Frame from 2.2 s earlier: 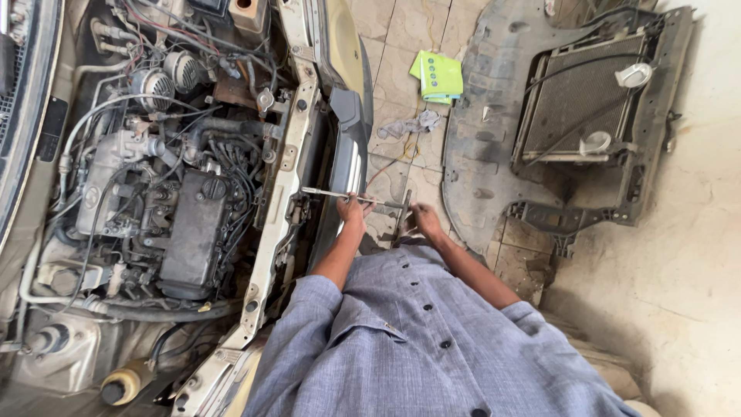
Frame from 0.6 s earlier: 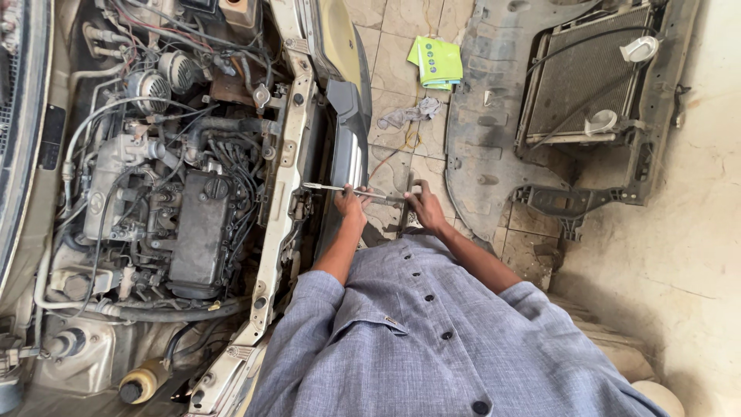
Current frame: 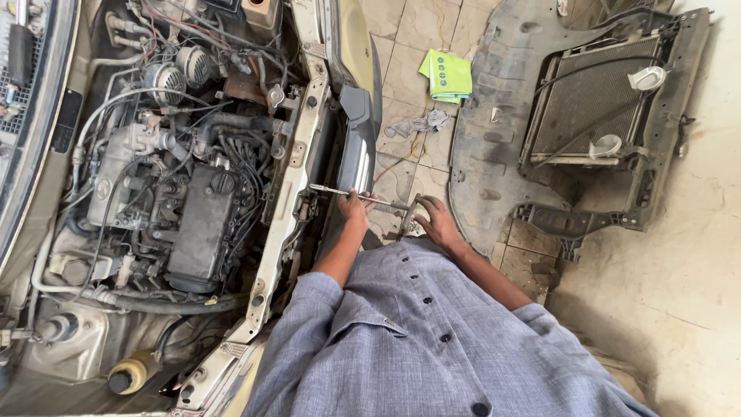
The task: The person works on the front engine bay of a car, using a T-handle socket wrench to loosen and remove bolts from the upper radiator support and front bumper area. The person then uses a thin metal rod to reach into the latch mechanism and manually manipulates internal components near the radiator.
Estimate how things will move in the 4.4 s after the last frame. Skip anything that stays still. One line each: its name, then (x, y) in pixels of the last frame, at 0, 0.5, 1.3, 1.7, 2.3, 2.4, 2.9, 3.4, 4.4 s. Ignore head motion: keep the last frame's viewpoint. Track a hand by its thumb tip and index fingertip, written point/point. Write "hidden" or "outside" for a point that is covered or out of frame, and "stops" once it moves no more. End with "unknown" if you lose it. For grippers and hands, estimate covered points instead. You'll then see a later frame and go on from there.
right hand: (413, 218)/(418, 197) (413, 197)/(402, 214) (408, 195)/(414, 191) (409, 224)/(408, 200) (417, 211)/(419, 187) (414, 220)/(414, 195) (408, 216)/(410, 196) (413, 195)/(413, 193) (412, 220)/(410, 196)

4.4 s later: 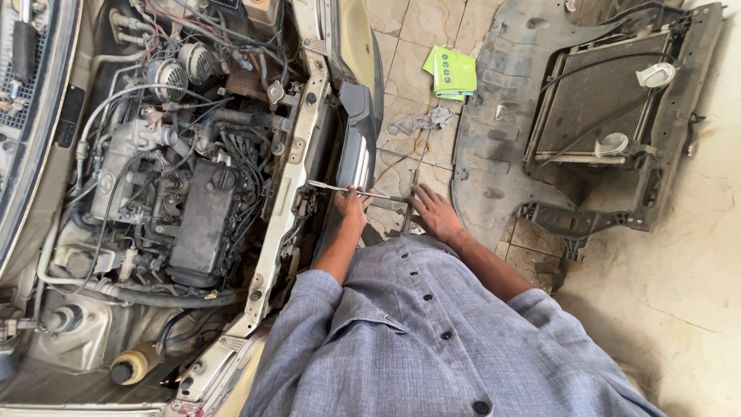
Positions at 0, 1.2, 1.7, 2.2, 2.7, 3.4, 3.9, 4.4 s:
right hand: (413, 217)/(412, 193) (411, 195)/(420, 185) (416, 211)/(415, 187) (415, 184)/(413, 185) (411, 212)/(412, 190) (417, 208)/(420, 186) (412, 185)/(413, 185) (409, 198)/(414, 185)

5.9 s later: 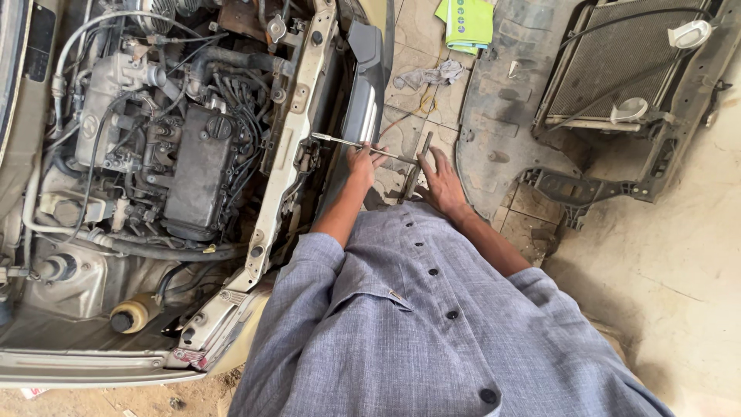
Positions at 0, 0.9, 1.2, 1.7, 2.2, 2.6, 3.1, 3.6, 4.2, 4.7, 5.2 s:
metal T-handle socket wrench: (369, 148) (369, 151) (424, 127) (531, 82) (531, 82) (531, 82) hidden hidden (403, 197) (313, 198) (320, 191)
left hand: (368, 141)/(365, 143) (368, 140)/(366, 141) (381, 132)/(384, 133) (389, 151)/(388, 149) (376, 241)/(364, 242) (421, 296)/(411, 300) (454, 292)/(441, 294) (485, 282)/(469, 270) (416, 195)/(414, 191) (335, 203)/(335, 206) (334, 189)/(338, 193)
right hand: (420, 183)/(422, 153) (418, 152)/(424, 162) (398, 167)/(405, 178) (461, 187)/(463, 193) (499, 205)/(506, 209) (544, 116)/(568, 86) (511, 36)/(513, 31) (525, 227)/(527, 231) (407, 124)/(409, 126) outside outside

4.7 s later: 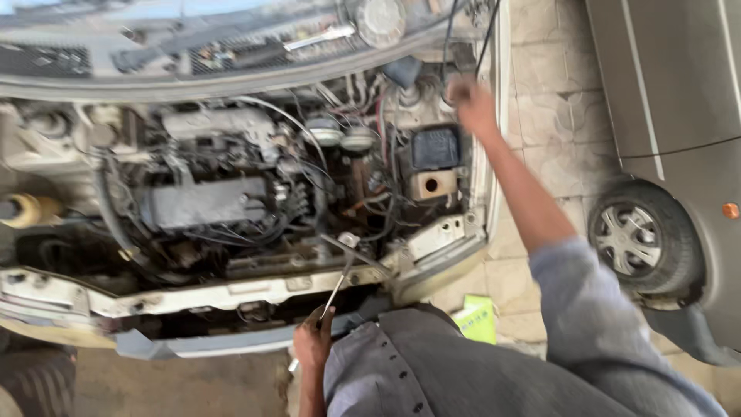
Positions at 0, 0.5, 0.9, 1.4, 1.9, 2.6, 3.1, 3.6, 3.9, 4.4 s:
metal T-handle socket wrench: (333, 294) (334, 285) (333, 273) (336, 279) (340, 300) (336, 337) (259, 378) (193, 334) (156, 306) (146, 287)
left hand: (331, 306)/(324, 303) (339, 290)/(333, 291) (338, 281)/(333, 283) (343, 279)/(338, 280) (347, 296)/(343, 293) (342, 335)/(339, 327) (271, 360)/(268, 359) (213, 329)/(210, 328) (179, 297)/(178, 293) (170, 283)/(169, 277)
right hand: (457, 94)/(452, 83) outside outside outside (421, 254)/(420, 246) (424, 314)/(425, 309) (367, 321)/(370, 315) (332, 303)/(332, 296) (306, 272)/(309, 266) (296, 226)/(305, 226)

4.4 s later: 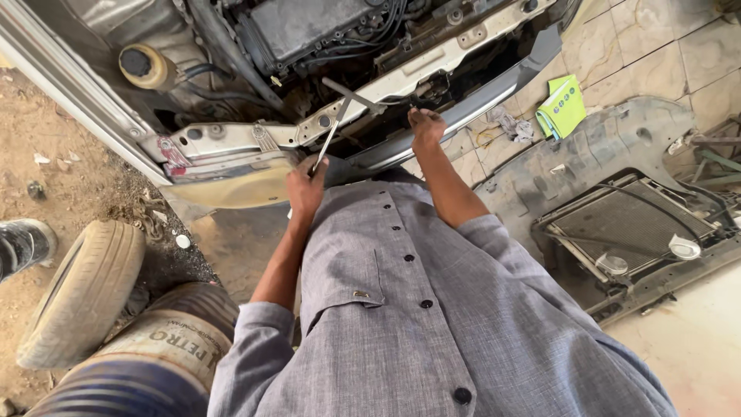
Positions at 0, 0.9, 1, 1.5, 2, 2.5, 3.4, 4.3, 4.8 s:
metal T-handle socket wrench: (322, 152) (325, 146) (327, 144) stops
left hand: (324, 159)/(320, 155) (329, 152)/(324, 147) stops
right hand: (413, 104)/(422, 104) (405, 94)/(418, 99) (405, 94)/(416, 98) (405, 96)/(401, 97) stops

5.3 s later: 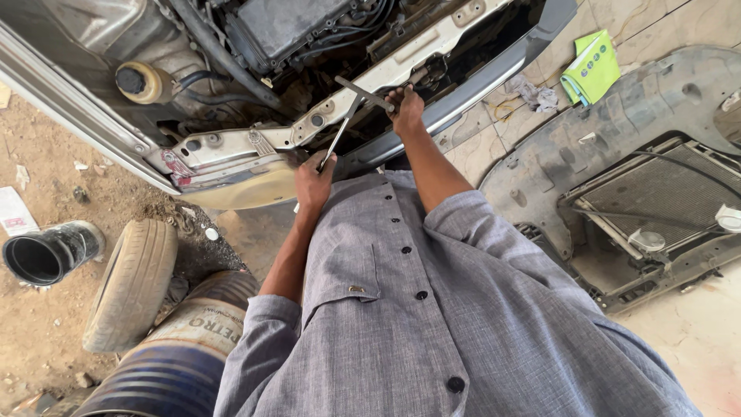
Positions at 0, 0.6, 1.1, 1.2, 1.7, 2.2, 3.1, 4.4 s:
metal T-handle socket wrench: (330, 148) (329, 149) (387, 164) (397, 164) (459, 144) (445, 154) (435, 157) (437, 158)
left hand: (333, 157)/(329, 151) (332, 157)/(328, 151) (383, 169)/(378, 165) (398, 170)/(396, 166) (453, 140)/(420, 112) (439, 135)/(437, 136) (433, 153)/(430, 145) (443, 166)/(435, 153)
right hand: (409, 85)/(398, 91) (407, 82)/(393, 88) (438, 152)/(443, 133) (453, 166)/(454, 153) (494, 197)/(489, 192) (482, 213)/(492, 192) (471, 200)/(467, 201) (465, 202)/(461, 203)

